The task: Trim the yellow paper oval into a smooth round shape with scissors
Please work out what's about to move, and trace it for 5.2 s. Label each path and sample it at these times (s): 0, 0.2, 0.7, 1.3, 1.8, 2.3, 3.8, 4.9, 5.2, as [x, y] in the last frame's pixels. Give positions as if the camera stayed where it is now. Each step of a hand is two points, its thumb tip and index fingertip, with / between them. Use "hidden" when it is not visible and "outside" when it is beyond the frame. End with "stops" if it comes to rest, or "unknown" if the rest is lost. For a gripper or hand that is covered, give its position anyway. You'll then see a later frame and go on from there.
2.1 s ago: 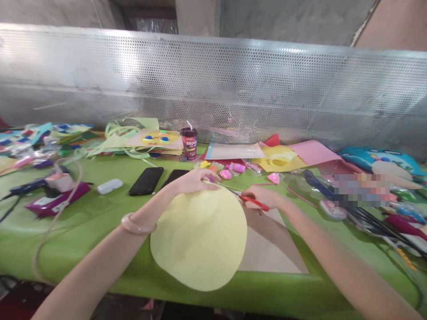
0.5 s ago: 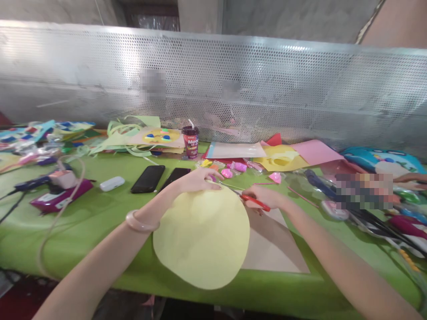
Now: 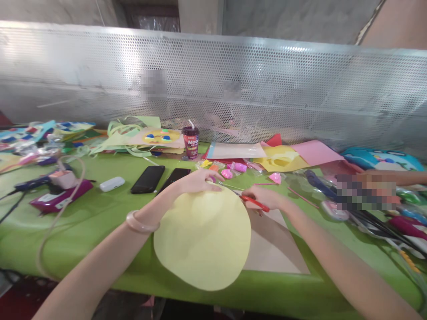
left hand: [221, 190]/[223, 181] [222, 190]/[223, 181] [217, 188]/[217, 183] [214, 187]/[211, 187] [214, 186]/[212, 185] [215, 186]/[212, 186] [214, 186]/[212, 187] [215, 188]/[212, 188] [216, 189]/[214, 190]

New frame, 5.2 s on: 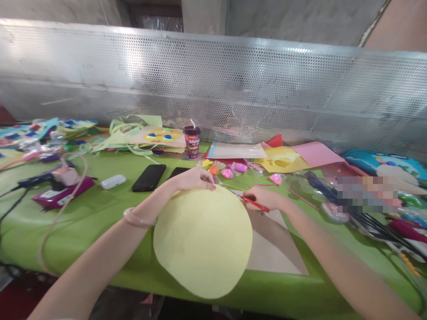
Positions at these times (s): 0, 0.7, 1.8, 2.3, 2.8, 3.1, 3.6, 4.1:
yellow paper oval: [203, 240] [208, 224] [208, 217] [205, 220] [204, 217] [203, 219] stops
red-handled scissors: [247, 199] [251, 195] [251, 194] [250, 194] [252, 192] [251, 193] stops
left hand: [216, 189]/[214, 189] [207, 177]/[205, 178] [204, 169]/[203, 174] [205, 171]/[205, 175] [201, 167]/[202, 170] [203, 169]/[203, 172] stops
right hand: [251, 206]/[253, 206] [255, 202]/[257, 203] [255, 200]/[257, 198] [253, 199]/[257, 198] [254, 200]/[258, 199] [252, 201]/[256, 201] stops

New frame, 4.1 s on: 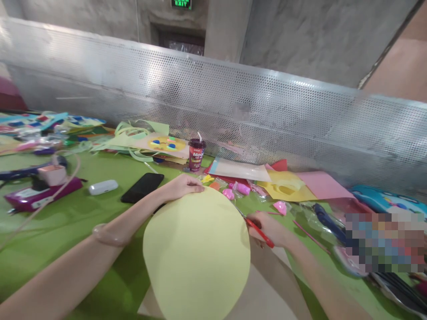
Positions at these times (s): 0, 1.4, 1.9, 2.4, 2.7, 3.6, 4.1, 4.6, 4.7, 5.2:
yellow paper oval: [197, 253] [197, 260] [195, 261] [195, 262] [195, 264] [195, 270] [194, 274] [193, 279] [192, 279] [200, 270]
red-handled scissors: [252, 224] [250, 225] [248, 224] [247, 224] [247, 224] [243, 223] stops
left hand: [205, 190]/[204, 193] [205, 193]/[204, 197] [205, 193]/[204, 196] [206, 194]/[204, 197] [206, 196]/[205, 199] [208, 200]/[207, 203] [208, 204]/[207, 206] [210, 206]/[207, 209] [210, 207]/[207, 210] [210, 201]/[206, 203]
right hand: [255, 233]/[257, 233] [258, 230]/[257, 231] [256, 229]/[255, 233] [255, 229]/[254, 232] [254, 229]/[254, 231] [251, 228]/[251, 231] [250, 227]/[248, 232] [247, 227]/[250, 231] [247, 227]/[249, 232] [251, 226]/[252, 230]

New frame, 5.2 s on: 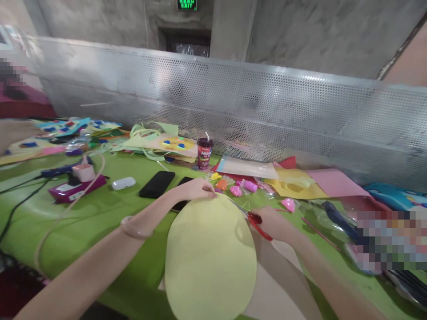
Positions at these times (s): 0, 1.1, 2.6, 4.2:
yellow paper oval: [211, 260] [204, 267] [196, 272] [210, 257]
left hand: [219, 197]/[215, 199] [218, 199]/[217, 202] [220, 200]/[219, 203] [225, 200]/[224, 201]

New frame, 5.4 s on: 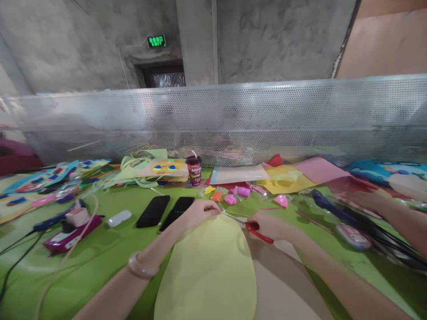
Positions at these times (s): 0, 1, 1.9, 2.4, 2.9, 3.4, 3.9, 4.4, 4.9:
yellow paper oval: [207, 274] [205, 276] [207, 279] [207, 283] [206, 284] [208, 284] [209, 281] stops
left hand: [219, 212]/[219, 215] [220, 214]/[217, 215] [216, 216]/[214, 217] [216, 215]/[214, 217] [215, 216]/[213, 217] [214, 217]/[212, 217] stops

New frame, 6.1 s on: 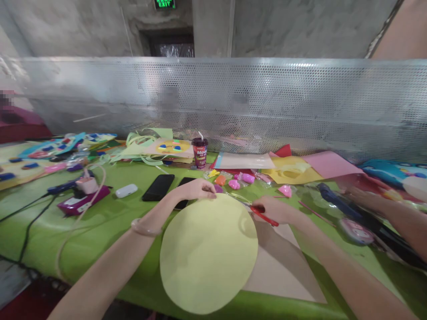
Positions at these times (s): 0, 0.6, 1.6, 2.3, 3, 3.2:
yellow paper oval: [209, 252] [210, 250] [207, 244] [211, 233] [216, 197] [217, 207]
red-handled scissors: [256, 210] [255, 210] [256, 209] [254, 190] [272, 180] [266, 183]
left hand: [217, 198]/[215, 199] [218, 198]/[215, 199] [217, 197]/[215, 197] [216, 188]/[214, 191] [207, 177]/[205, 181] [208, 183]/[206, 186]
right hand: [257, 215]/[263, 216] [257, 214]/[262, 215] [261, 214]/[263, 216] [247, 199]/[252, 202] [263, 179]/[263, 187] [255, 186]/[256, 184]

